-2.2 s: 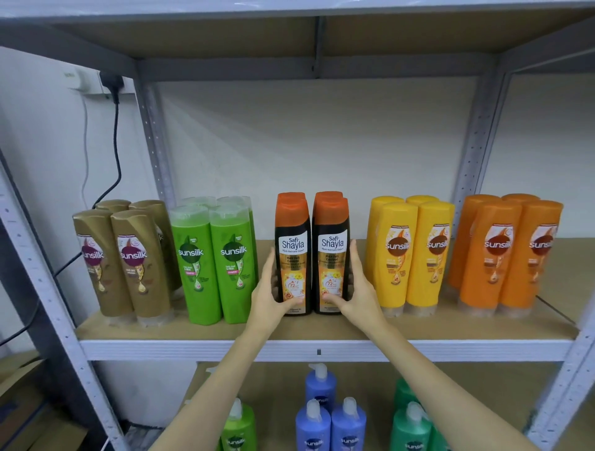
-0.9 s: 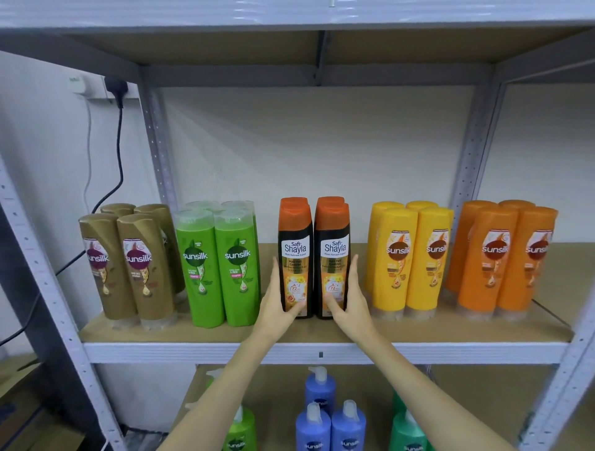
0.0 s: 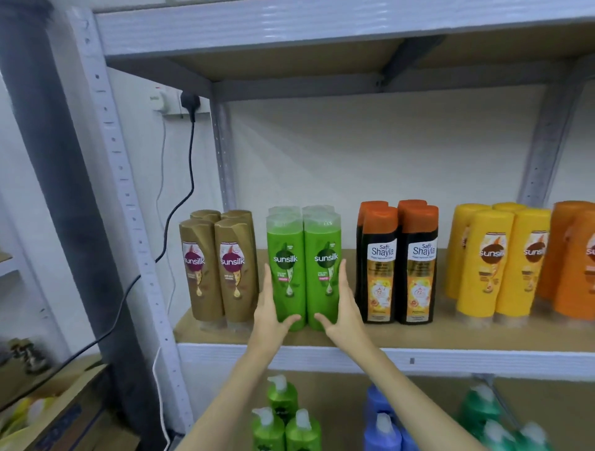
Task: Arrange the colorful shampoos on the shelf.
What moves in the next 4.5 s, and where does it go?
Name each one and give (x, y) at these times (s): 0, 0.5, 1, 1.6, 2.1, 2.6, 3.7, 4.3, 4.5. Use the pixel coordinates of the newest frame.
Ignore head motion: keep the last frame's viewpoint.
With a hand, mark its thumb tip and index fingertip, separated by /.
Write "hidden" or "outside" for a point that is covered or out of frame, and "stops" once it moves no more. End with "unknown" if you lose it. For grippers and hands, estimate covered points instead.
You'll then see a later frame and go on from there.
gold Sunsilk bottle: (202, 273) (202, 273) (202, 273) (202, 273) (202, 273) (204, 273) (211, 270) stops
gold Sunsilk bottle: (236, 273) (236, 273) (236, 273) (236, 273) (236, 273) (239, 272) (245, 269) stops
left hand: (302, 317)/(267, 263) (293, 312)/(265, 265) (294, 311)/(267, 265) (299, 302)/(263, 262) (240, 287)/(227, 258) (216, 305)/(178, 267) (217, 298)/(182, 263) stops
right hand: (313, 315)/(343, 260) (309, 312)/(338, 262) (310, 310)/(338, 261) (312, 306)/(344, 259) (279, 276)/(289, 241) (222, 312)/(252, 262) (228, 308)/(256, 262) stops

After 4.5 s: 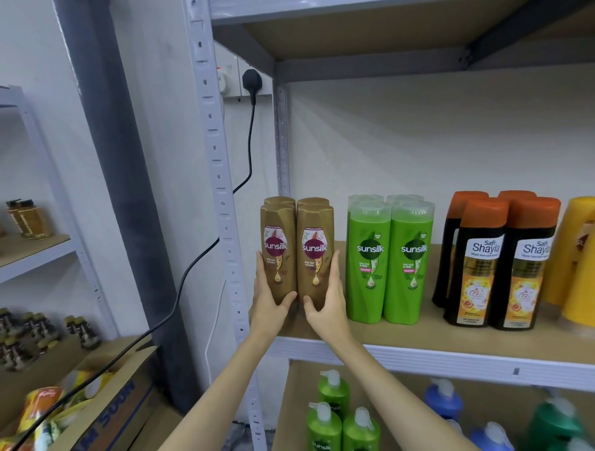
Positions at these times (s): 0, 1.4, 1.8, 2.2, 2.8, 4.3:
gold Sunsilk bottle: (279, 259) (275, 247) (275, 247) hidden hidden hidden
gold Sunsilk bottle: (315, 259) (310, 248) (310, 248) hidden hidden hidden
left hand: (295, 291)/(258, 250) (335, 431)/(334, 407) (322, 444)/(321, 420) outside/(314, 446) outside/(307, 420) (331, 450)/(303, 408)
right hand: (304, 297)/(336, 251) outside/(360, 432) outside/(381, 440) outside/(379, 446) outside/(378, 423) (345, 445)/(370, 405)

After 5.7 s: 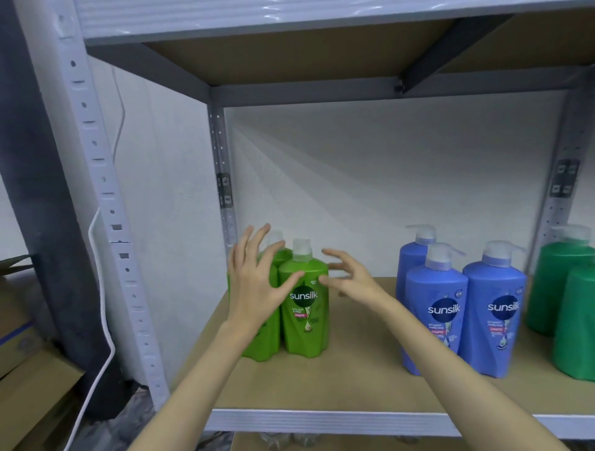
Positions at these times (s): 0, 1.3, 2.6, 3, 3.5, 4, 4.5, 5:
lime green Sunsilk pump bottle: (260, 314) (247, 302) (252, 307) stops
blue Sunsilk pump bottle: (436, 312) (436, 312) (436, 312) (436, 312) (436, 312) (447, 322) (436, 317) (420, 307)
blue Sunsilk pump bottle: (492, 315) (492, 315) (492, 315) (492, 315) (492, 315) (486, 313) (477, 310) (466, 304)
left hand: (301, 267)/(284, 245) (307, 285)/(286, 260) (271, 329)/(226, 279) (268, 329)/(226, 281) (365, 343)/(340, 306) (472, 350)/(421, 282) (457, 353)/(410, 288) (440, 341)/(396, 280)
right hand: (317, 275)/(319, 248) (294, 239)/(295, 239) (302, 328)/(320, 289) (306, 326)/(320, 288) (401, 354)/(400, 319) (503, 347)/(541, 280) (476, 353)/(537, 291) (460, 343)/(517, 286)

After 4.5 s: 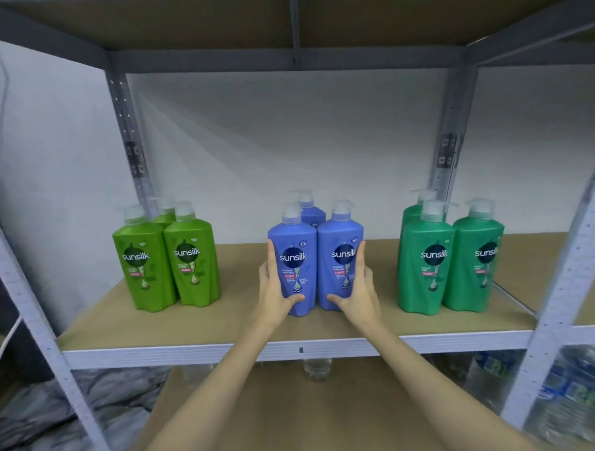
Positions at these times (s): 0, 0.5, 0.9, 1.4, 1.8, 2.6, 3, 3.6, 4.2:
blue Sunsilk pump bottle: (293, 266) (284, 259) stops
blue Sunsilk pump bottle: (339, 262) (330, 257) stops
left hand: (306, 295)/(269, 242) (298, 287)/(263, 237) (298, 284)/(262, 234) (298, 282)/(261, 234) (280, 253)/(256, 224) (285, 204)/(285, 198) (279, 236)/(262, 206) (284, 266)/(271, 238) (285, 267)/(270, 236)
right hand: (328, 295)/(367, 241) (319, 288)/(355, 238) (319, 285)/(353, 237) (318, 283)/(352, 235) (333, 261)/(348, 233) (290, 233)/(299, 222) (292, 229)/(298, 213) (272, 204)/(279, 195) (266, 202)/(279, 203)

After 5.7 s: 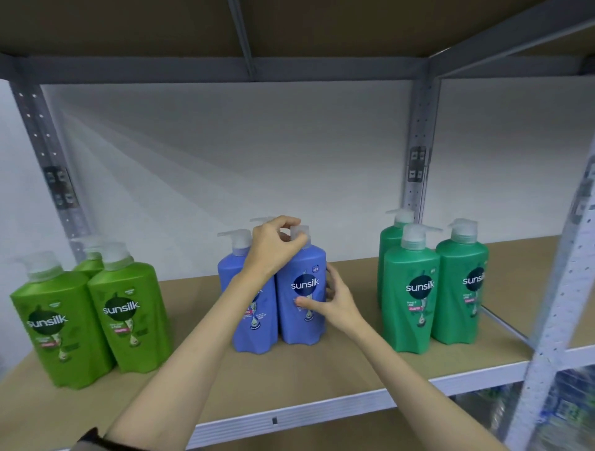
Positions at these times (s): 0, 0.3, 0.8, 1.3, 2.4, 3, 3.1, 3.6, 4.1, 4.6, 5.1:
teal green Sunsilk pump bottle: (410, 296) (410, 296) (410, 296) (410, 296) (410, 296) (410, 296) (411, 297) (402, 288) (397, 284) stops
teal green Sunsilk pump bottle: (459, 288) (459, 288) (459, 288) (459, 288) (459, 288) (459, 288) (460, 289) (451, 285) (444, 278) (449, 276) (449, 276)
left hand: (300, 230)/(300, 219) (290, 248)/(284, 229) (302, 272)/(278, 250) (301, 269)/(280, 250) (298, 275)/(277, 251) (427, 326)/(402, 256) (418, 329)/(400, 260) (404, 318)/(386, 256) (399, 313)/(380, 254) (396, 226)/(386, 205) (403, 232)/(404, 217)
right hand: (295, 303)/(313, 265) (296, 299)/(311, 263) (295, 227)/(289, 220) (286, 231)/(295, 229) (300, 241)/(309, 221) (458, 305)/(493, 256) (449, 318)/(499, 261) (432, 322)/(481, 267) (424, 313)/(470, 264) (437, 262)/(450, 240) (395, 264)/(416, 243)

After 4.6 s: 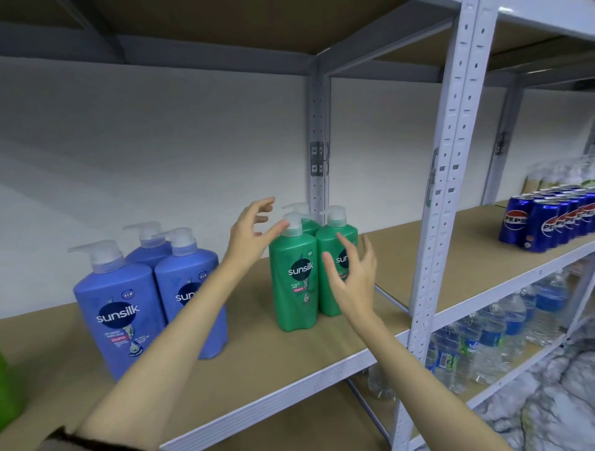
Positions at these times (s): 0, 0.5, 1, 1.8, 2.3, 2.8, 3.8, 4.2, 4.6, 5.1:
left hand: (286, 222)/(276, 201) (295, 227)/(296, 212) (290, 274)/(276, 240) (296, 288)/(273, 243) (297, 287)/(279, 239) (298, 288)/(279, 239) (329, 208)/(326, 208) (326, 211)/(310, 197) (311, 271)/(278, 213) (309, 267)/(274, 217)
right hand: (325, 254)/(337, 231) (289, 260)/(309, 237) (328, 232)/(334, 213) (269, 221)/(276, 220) (283, 219)/(280, 207) (286, 214)/(286, 207) (324, 268)/(353, 226) (322, 267)/(354, 224) (324, 286)/(352, 227) (322, 286)/(351, 228)

